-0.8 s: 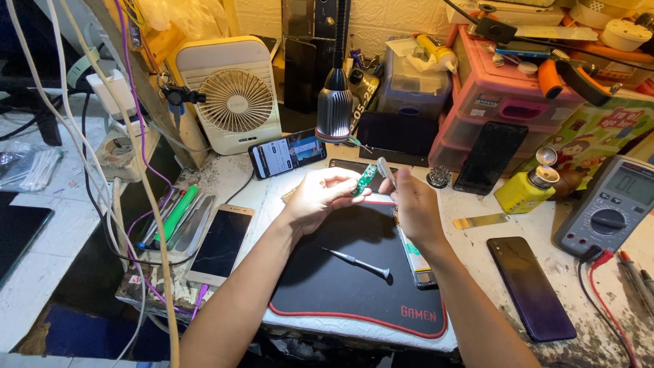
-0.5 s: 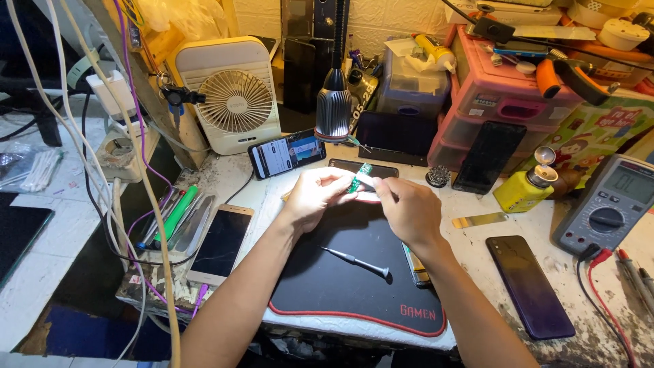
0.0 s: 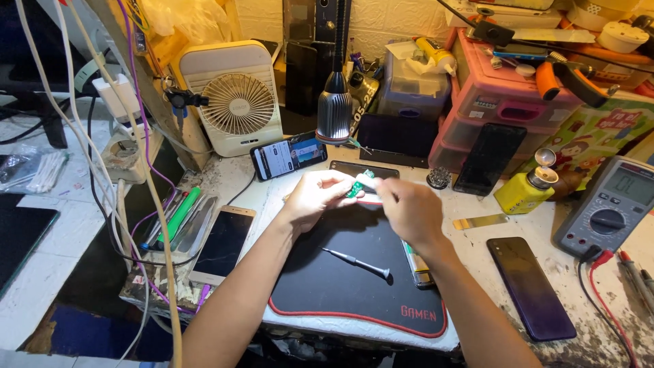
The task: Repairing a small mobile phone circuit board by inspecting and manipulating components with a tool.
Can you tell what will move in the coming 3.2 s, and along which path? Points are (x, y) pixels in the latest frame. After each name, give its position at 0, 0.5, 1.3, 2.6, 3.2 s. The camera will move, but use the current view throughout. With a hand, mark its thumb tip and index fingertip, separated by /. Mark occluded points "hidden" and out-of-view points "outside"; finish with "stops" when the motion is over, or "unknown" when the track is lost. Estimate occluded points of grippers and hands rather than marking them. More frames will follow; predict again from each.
small green circuit board: (359, 185) (365, 194) (369, 198) stops
small gray cleaning brush: (370, 182) (383, 184) (386, 183) (390, 179) (454, 192)
left hand: (354, 184)/(358, 179) (359, 190)/(365, 185) (365, 198)/(374, 192) (361, 200)/(371, 195) (357, 202)/(366, 197)
right hand: (376, 186)/(385, 201) (375, 188)/(370, 183) (378, 188)/(370, 182) (386, 183)/(370, 181) (469, 197)/(463, 195)

